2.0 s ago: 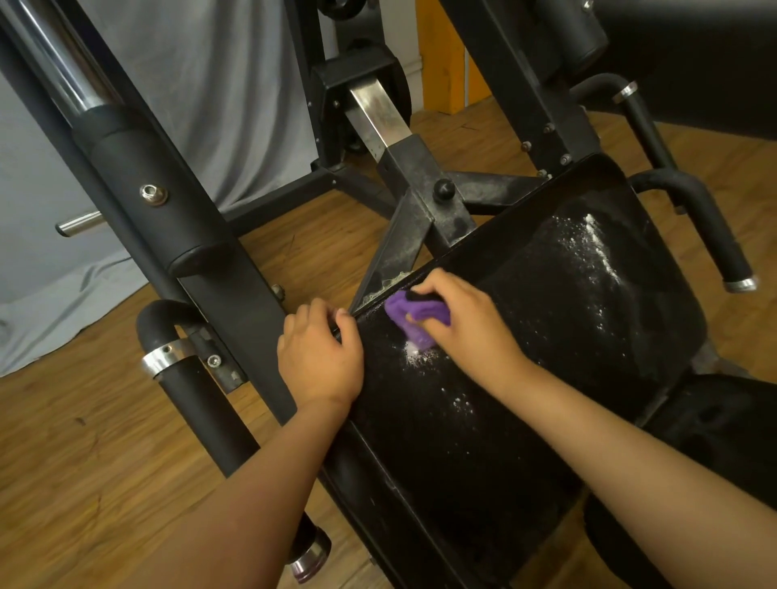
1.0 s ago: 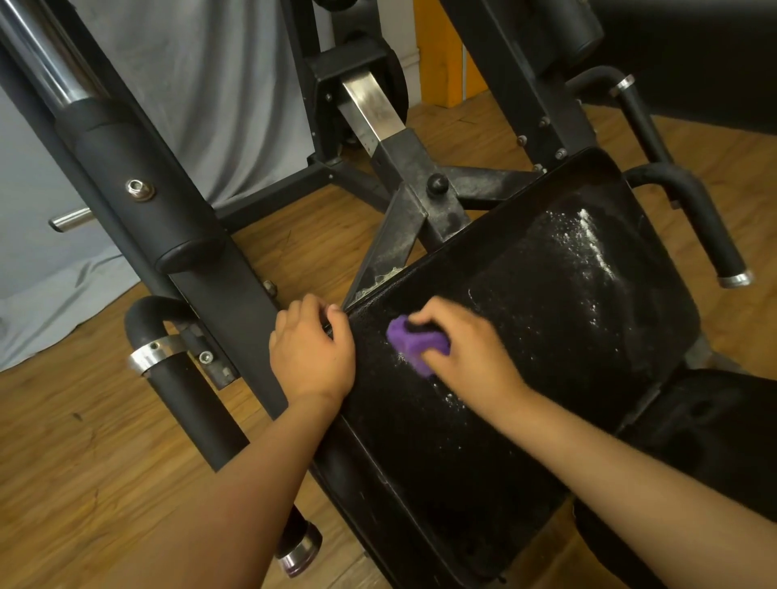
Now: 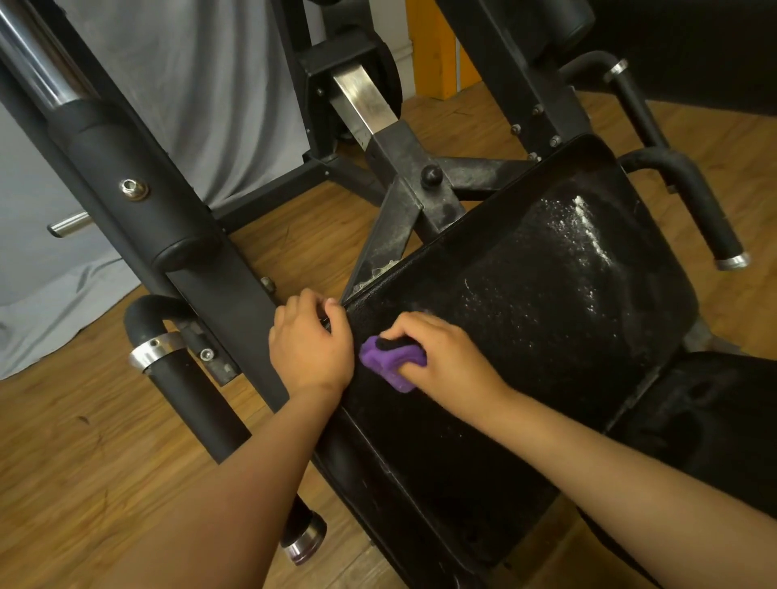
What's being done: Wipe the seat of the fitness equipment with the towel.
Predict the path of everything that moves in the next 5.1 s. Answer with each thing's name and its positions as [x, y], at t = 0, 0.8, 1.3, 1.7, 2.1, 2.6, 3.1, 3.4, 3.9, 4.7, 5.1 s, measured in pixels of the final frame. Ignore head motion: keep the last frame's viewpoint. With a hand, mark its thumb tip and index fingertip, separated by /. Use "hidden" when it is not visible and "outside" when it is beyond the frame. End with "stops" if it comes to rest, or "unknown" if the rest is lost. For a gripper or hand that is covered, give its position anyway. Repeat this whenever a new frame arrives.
purple sponge cloth: [392, 362] [432, 304] [404, 298] [358, 324] [337, 380] [380, 378] [416, 345] [380, 358] [371, 337] [396, 348] [465, 306]
left hand: [329, 299]/[330, 313] [342, 398]/[293, 382] [339, 402]/[309, 392] [334, 394]/[316, 374] [294, 394]/[324, 377] [318, 388]/[320, 374] [330, 393]/[320, 375] [330, 398]/[321, 376] [333, 395]/[322, 376] [337, 390]/[311, 367] [349, 391]/[305, 356]
right hand: [396, 366]/[388, 345] [418, 291]/[431, 277] [393, 289]/[401, 275] [345, 315]/[354, 298] [329, 380]/[336, 356] [377, 379]/[384, 355] [412, 340]/[420, 320] [381, 359]/[386, 334] [370, 334]/[377, 311] [388, 347]/[396, 322] [446, 293]/[455, 279]

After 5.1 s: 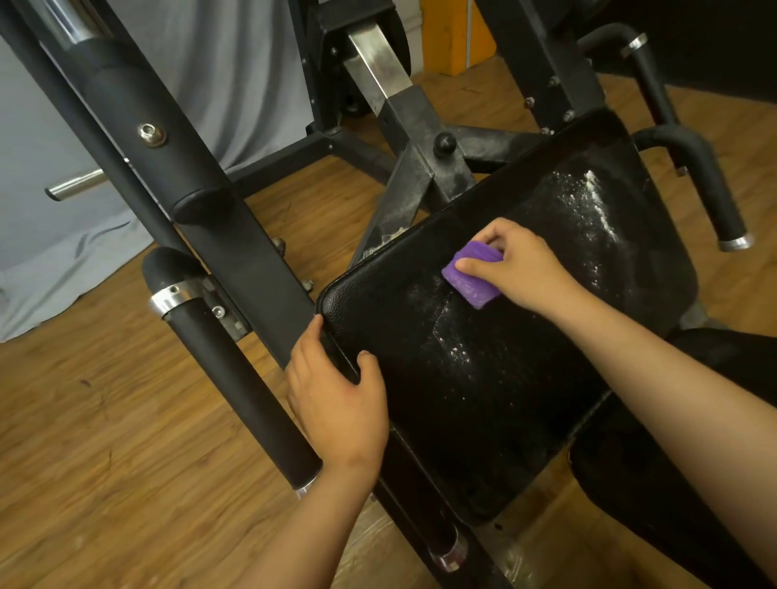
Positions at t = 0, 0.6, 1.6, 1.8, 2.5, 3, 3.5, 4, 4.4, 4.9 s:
purple sponge cloth: [474, 273] [440, 346] [483, 371] [485, 371] [471, 375] [471, 350] [495, 354] [484, 304] [470, 307] [459, 318]
right hand: [456, 259]/[465, 246] [431, 342]/[434, 319] [481, 368]/[483, 348] [482, 370]/[488, 350] [455, 361]/[464, 359] [463, 338]/[470, 336] [488, 343]/[498, 344] [478, 292]/[489, 289] [462, 294]/[474, 294] [450, 305]/[463, 305]

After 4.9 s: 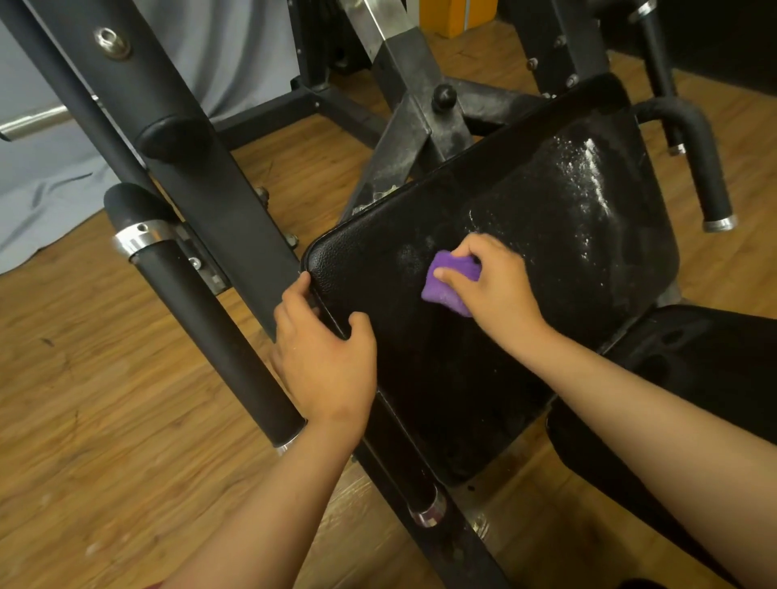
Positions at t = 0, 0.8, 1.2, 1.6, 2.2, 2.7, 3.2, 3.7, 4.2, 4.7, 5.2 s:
purple sponge cloth: [450, 282] [441, 230] [432, 226] [433, 229] [495, 191] [524, 193] [445, 288] [408, 276] [447, 184] [466, 275] [451, 336]
left hand: [355, 311]/[307, 271] [357, 310]/[306, 271] [357, 310]/[306, 269] [357, 310]/[306, 270] [357, 309]/[307, 269] [358, 307]/[306, 267] [351, 311]/[308, 273] [339, 318]/[315, 285] [341, 318]/[314, 282] [338, 316]/[313, 280] [357, 350]/[302, 305]
right hand: [442, 268]/[455, 269] [435, 218]/[447, 217] [429, 210]/[439, 211] [429, 215]/[439, 215] [497, 171]/[508, 172] [520, 184]/[542, 154] [443, 285]/[441, 263] [406, 274]/[411, 252] [445, 178]/[454, 162] [461, 273]/[468, 258] [453, 336]/[455, 318]

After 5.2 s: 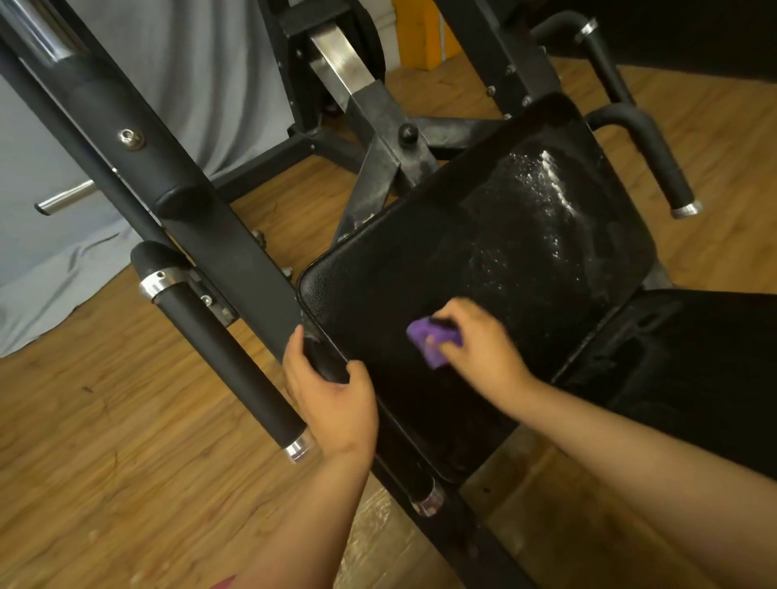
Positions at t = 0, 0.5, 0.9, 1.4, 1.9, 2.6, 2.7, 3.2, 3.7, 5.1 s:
purple sponge cloth: [435, 340] [457, 395] [443, 445] [450, 426] [402, 382] [488, 466] [506, 457] [511, 459] [490, 400] [522, 398]
left hand: [348, 360]/[297, 326] [346, 357]/[323, 332] [345, 358]/[324, 333] [348, 357]/[327, 335] stops
right hand: [436, 340]/[436, 323] [453, 395]/[457, 377] [444, 449]/[441, 418] [447, 421]/[457, 410] [395, 377]/[414, 372] [479, 464]/[499, 468] [497, 454]/[515, 457] [508, 452]/[519, 461] [488, 394]/[504, 394] [521, 390]/[524, 378]

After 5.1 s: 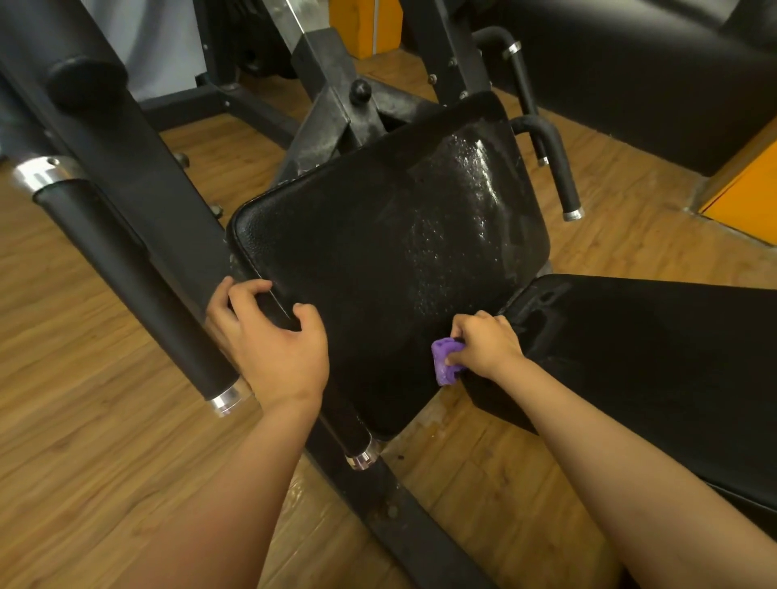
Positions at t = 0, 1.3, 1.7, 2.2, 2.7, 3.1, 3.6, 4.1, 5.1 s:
purple sponge cloth: [448, 361] [416, 351] [485, 325] [425, 271] [411, 198] [423, 223] [455, 242] [453, 259] [470, 286]
left hand: [293, 302]/[266, 284] [297, 304]/[274, 288] [293, 300]/[273, 284] [355, 216]/[349, 159] [362, 199]/[350, 152] [366, 203]/[351, 148] [370, 201]/[350, 152] [377, 206]/[352, 150] [381, 209]/[351, 152]
right hand: [447, 353]/[451, 342] [409, 350]/[415, 332] [470, 318]/[484, 309] [424, 253]/[423, 252] [405, 191]/[416, 177] [417, 216]/[430, 207] [448, 235]/[462, 232] [446, 253]/[462, 249] [463, 281]/[477, 275]

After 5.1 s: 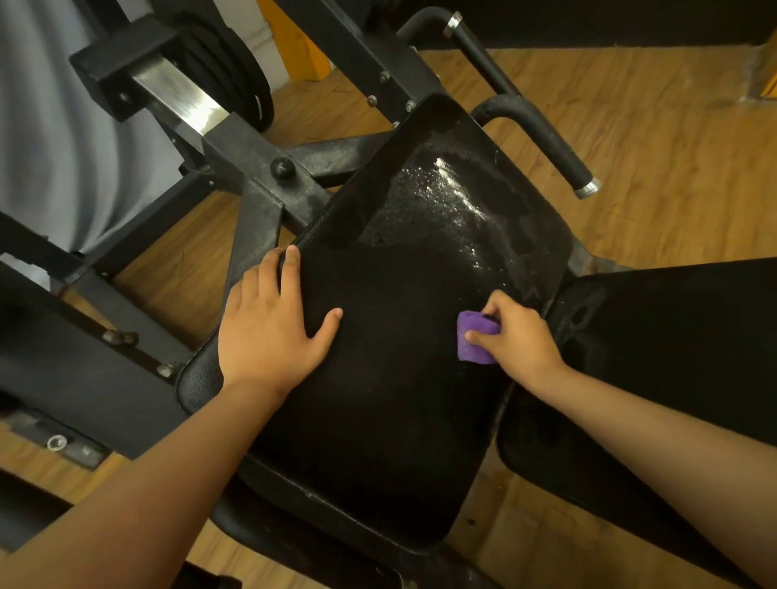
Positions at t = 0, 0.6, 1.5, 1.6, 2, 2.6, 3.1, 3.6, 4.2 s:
purple sponge cloth: [477, 336] [474, 390] [511, 348] [511, 348] [516, 308] [514, 300] [466, 280] [470, 250] [456, 231]
right hand: [468, 333]/[482, 322] [464, 390]/[470, 374] [505, 346]/[510, 332] [505, 346]/[509, 333] [508, 299]/[519, 291] [512, 294]/[525, 288] [459, 268]/[473, 262] [468, 239]/[483, 234] [454, 220]/[465, 215]

